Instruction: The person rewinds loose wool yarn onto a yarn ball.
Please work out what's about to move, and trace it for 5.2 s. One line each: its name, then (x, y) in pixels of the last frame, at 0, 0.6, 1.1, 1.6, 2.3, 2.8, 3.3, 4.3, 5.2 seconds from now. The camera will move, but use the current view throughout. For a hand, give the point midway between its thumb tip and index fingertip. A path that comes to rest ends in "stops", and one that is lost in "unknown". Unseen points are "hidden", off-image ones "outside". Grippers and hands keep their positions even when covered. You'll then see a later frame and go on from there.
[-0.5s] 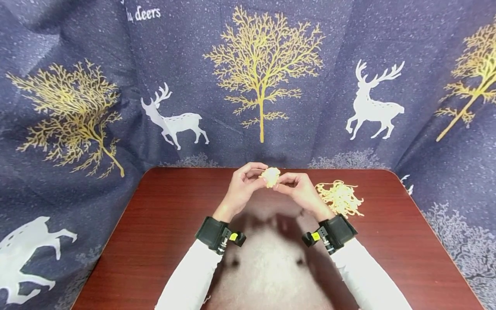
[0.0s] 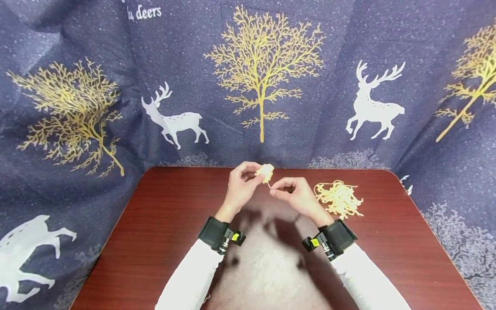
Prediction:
small pale yellow yarn ball: (265, 173) (268, 185) (275, 194) (269, 179) (263, 171) (269, 185) (276, 198) (263, 172) (271, 195)
left hand: (262, 172) (267, 185) (271, 193) (266, 177) (261, 172) (267, 184) (273, 198) (260, 173) (269, 196)
right hand: (270, 191) (273, 185) (275, 177) (272, 182) (269, 193) (275, 183) (279, 175) (271, 190) (275, 184)

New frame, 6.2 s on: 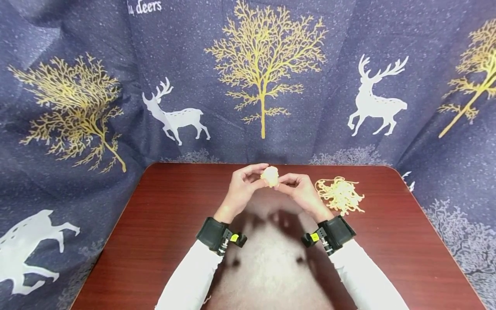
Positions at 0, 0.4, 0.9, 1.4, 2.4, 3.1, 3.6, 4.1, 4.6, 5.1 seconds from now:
small pale yellow yarn ball: (270, 176) (268, 172) (270, 182) (275, 192) (269, 179) (269, 185) (279, 197) (273, 184) (267, 179) (269, 188)
left hand: (268, 175) (266, 172) (268, 182) (273, 192) (268, 177) (269, 185) (280, 198) (270, 184) (264, 180) (268, 189)
right hand: (274, 185) (270, 191) (276, 186) (280, 176) (271, 191) (275, 188) (281, 175) (275, 185) (271, 195) (276, 185)

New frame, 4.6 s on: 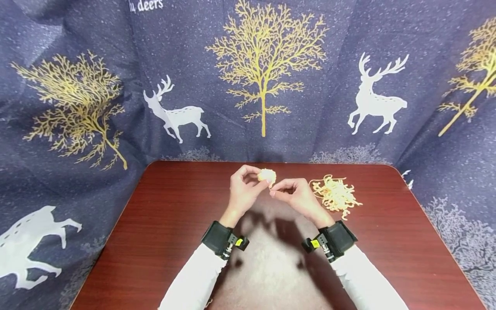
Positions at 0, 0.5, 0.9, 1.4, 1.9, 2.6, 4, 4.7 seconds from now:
small pale yellow yarn ball: (267, 177) (269, 186) (278, 197) (272, 184) (264, 176) (269, 184) (273, 172) (271, 174)
left hand: (264, 177) (269, 186) (277, 197) (269, 183) (262, 178) (268, 186) (267, 175) (271, 173)
right hand: (271, 193) (276, 183) (281, 174) (276, 183) (271, 194) (276, 182) stops

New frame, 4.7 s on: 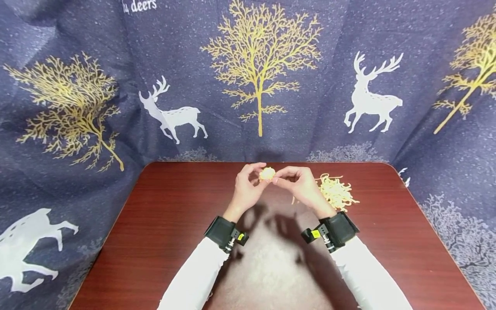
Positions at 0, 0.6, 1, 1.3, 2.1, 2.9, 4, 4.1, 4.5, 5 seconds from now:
small pale yellow yarn ball: (267, 174) (275, 191) (274, 182) (269, 176) (264, 175) (277, 190) (264, 175) (266, 176) (272, 188) (274, 193)
left hand: (267, 173) (273, 191) (270, 182) (267, 175) (263, 176) (275, 191) (262, 176) (265, 179) (272, 188) (272, 193)
right hand: (272, 180) (279, 166) (276, 173) (271, 181) (271, 187) (278, 173) (271, 188) (271, 187) (274, 183) (274, 177)

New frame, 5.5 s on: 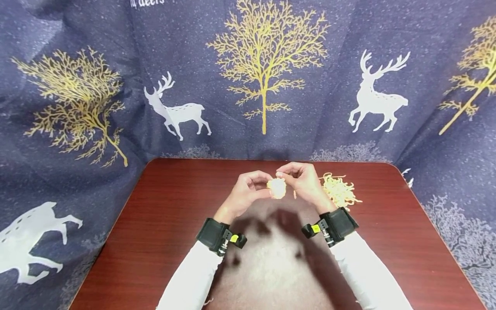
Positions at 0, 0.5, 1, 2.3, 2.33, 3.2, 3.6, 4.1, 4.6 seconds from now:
small pale yellow yarn ball: (277, 188) (271, 175) (274, 173) (272, 173) (272, 173) (262, 172) (259, 173) (261, 171) (266, 171)
left hand: (273, 188) (269, 175) (275, 174) (274, 172) (275, 173) (267, 173) stops
right hand: (277, 175) (273, 184) (275, 182) (274, 184) (275, 185) (283, 191) (283, 194) stops

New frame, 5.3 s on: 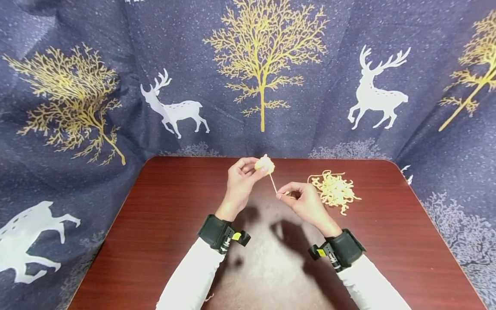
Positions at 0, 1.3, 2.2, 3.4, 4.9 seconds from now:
small pale yellow yarn ball: (264, 164) (276, 179) (272, 178) (268, 151) (264, 154)
left hand: (262, 166) (274, 179) (273, 178) (267, 152) (261, 156)
right hand: (277, 196) (279, 170) (283, 161) (276, 184) (275, 183)

